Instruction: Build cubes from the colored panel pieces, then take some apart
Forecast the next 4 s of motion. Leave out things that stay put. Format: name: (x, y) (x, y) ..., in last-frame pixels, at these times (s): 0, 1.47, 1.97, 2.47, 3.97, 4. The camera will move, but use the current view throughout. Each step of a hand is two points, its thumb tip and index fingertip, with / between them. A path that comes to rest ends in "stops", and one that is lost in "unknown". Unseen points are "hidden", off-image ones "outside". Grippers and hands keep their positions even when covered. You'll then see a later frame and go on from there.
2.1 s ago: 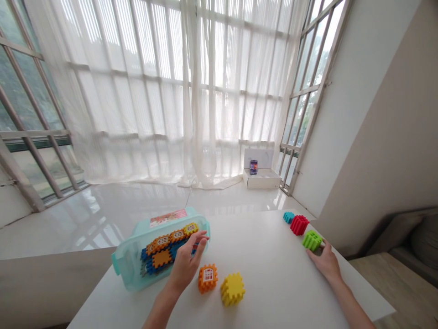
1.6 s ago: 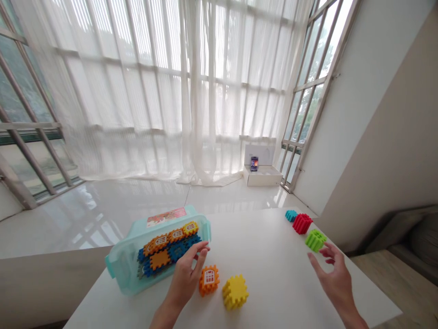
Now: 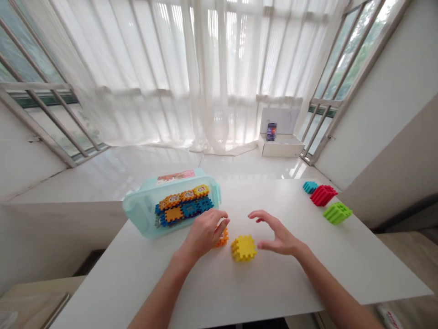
stack of yellow panels: (243, 248) (260, 224) stops
yellow window panel: (201, 190) (201, 190) (201, 190) (201, 190) (259, 210) (259, 210)
left hand: (227, 220)/(228, 219) (251, 217)/(249, 207) (252, 217)/(251, 209) (250, 221)/(244, 206) (256, 208)/(264, 206) (255, 208)/(264, 206)
right hand: (257, 243)/(250, 218) (260, 235)/(258, 203) unknown

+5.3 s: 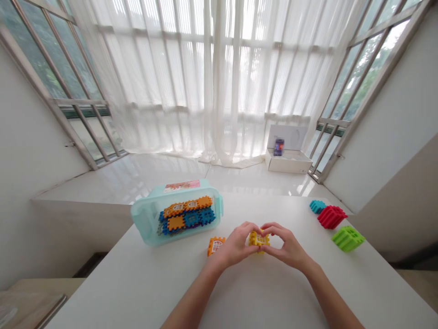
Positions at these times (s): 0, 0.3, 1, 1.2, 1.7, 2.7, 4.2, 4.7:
left hand: (263, 249)/(264, 236) (259, 249)/(267, 239) (254, 250)/(259, 237) (253, 249)/(259, 237) (253, 250)/(259, 237) (254, 252)/(266, 226) (256, 249)/(264, 230) (256, 247)/(264, 229)
right hand: (263, 247)/(262, 238) (264, 248)/(260, 238) (266, 250)/(261, 233) (265, 251)/(260, 232) (265, 250)/(258, 233) (261, 250)/(258, 232) (263, 246)/(262, 229) (263, 247)/(261, 230)

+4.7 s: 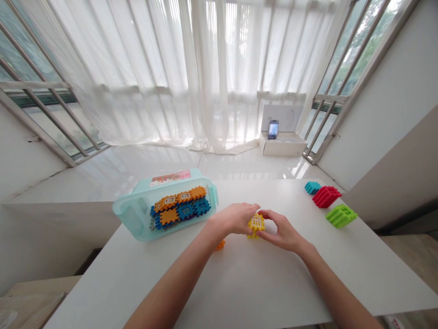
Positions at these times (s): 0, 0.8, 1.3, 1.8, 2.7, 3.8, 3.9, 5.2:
left hand: (253, 233)/(261, 215) (253, 237)/(262, 210) (251, 236)/(262, 209) (248, 238)/(262, 207) (263, 253)/(252, 222) (257, 229)/(247, 215) (257, 229)/(247, 215) (255, 237)/(245, 218)
right hand: (260, 232)/(258, 216) (260, 239)/(256, 217) (260, 237)/(260, 225) (261, 238)/(255, 222) (274, 243)/(269, 217) (261, 229)/(264, 210) (261, 229)/(264, 210) (270, 228)/(264, 213)

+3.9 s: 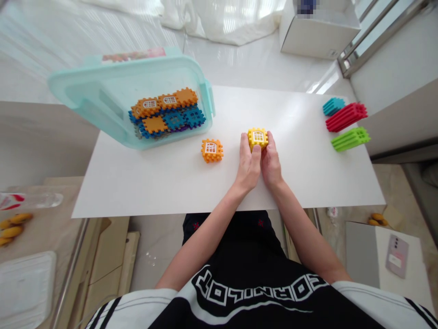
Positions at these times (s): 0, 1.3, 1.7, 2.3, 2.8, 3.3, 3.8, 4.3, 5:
stack of yellow panels: (257, 140) (256, 142) (255, 144) (255, 142) (277, 145) (322, 153) (353, 157) stops
yellow window panel: (258, 137) (257, 139) (258, 139) (259, 138) (282, 141) (331, 150) (365, 154) stops
left hand: (257, 145)/(246, 131) (253, 152)/(244, 135) (181, 129)/(203, 130) (173, 120)/(189, 128) (173, 118)/(188, 126) (179, 119)/(190, 128) (182, 121)/(192, 129) (201, 134)/(203, 136) (206, 167)/(207, 137)
right hand: (260, 147)/(267, 128) (269, 146)/(265, 133) (252, 160)/(273, 143) (249, 154)/(266, 140) (269, 156)/(285, 146) (309, 163)/(329, 157) (335, 167)/(358, 164) (341, 174)/(386, 166) (222, 147)/(222, 133)

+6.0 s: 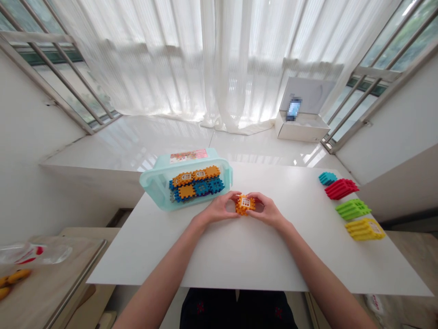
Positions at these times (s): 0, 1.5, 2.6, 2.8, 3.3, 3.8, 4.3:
left hand: (241, 218)/(242, 196) (241, 216)/(243, 197) (240, 217)/(242, 196) (240, 217)/(242, 195) (240, 216)/(242, 197) (240, 217)/(242, 197) (210, 181)/(213, 178)
right hand: (248, 212)/(247, 200) (245, 213)/(245, 200) (248, 214)/(247, 201) (246, 214)/(244, 202) (246, 214)/(244, 201) (246, 213)/(243, 198) (251, 201)/(248, 196)

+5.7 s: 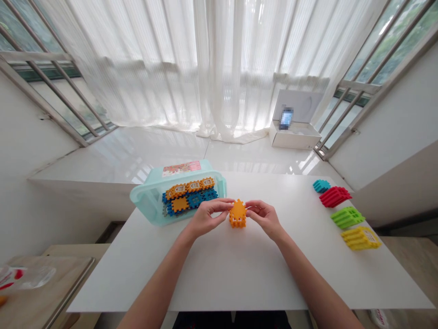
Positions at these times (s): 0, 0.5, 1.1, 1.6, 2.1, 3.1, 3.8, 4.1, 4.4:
orange window panel: (194, 186) (194, 186) (194, 186) (194, 186) (194, 186) (192, 188) (237, 215) stops
left hand: (230, 213)/(235, 208) (232, 220)/(235, 207) (232, 228)/(235, 209) (233, 227)/(236, 211) (224, 209)/(224, 202) (202, 196)/(205, 193) (229, 214)/(235, 211) (233, 224)/(236, 209) (231, 222)/(236, 214)
right hand: (247, 213)/(246, 206) (244, 216)/(243, 205) (244, 222)/(241, 215) (245, 222)/(241, 215) (247, 216)/(244, 206) (253, 208)/(249, 205) (245, 220)/(242, 210) (246, 217)/(245, 209) (244, 221)/(243, 213)

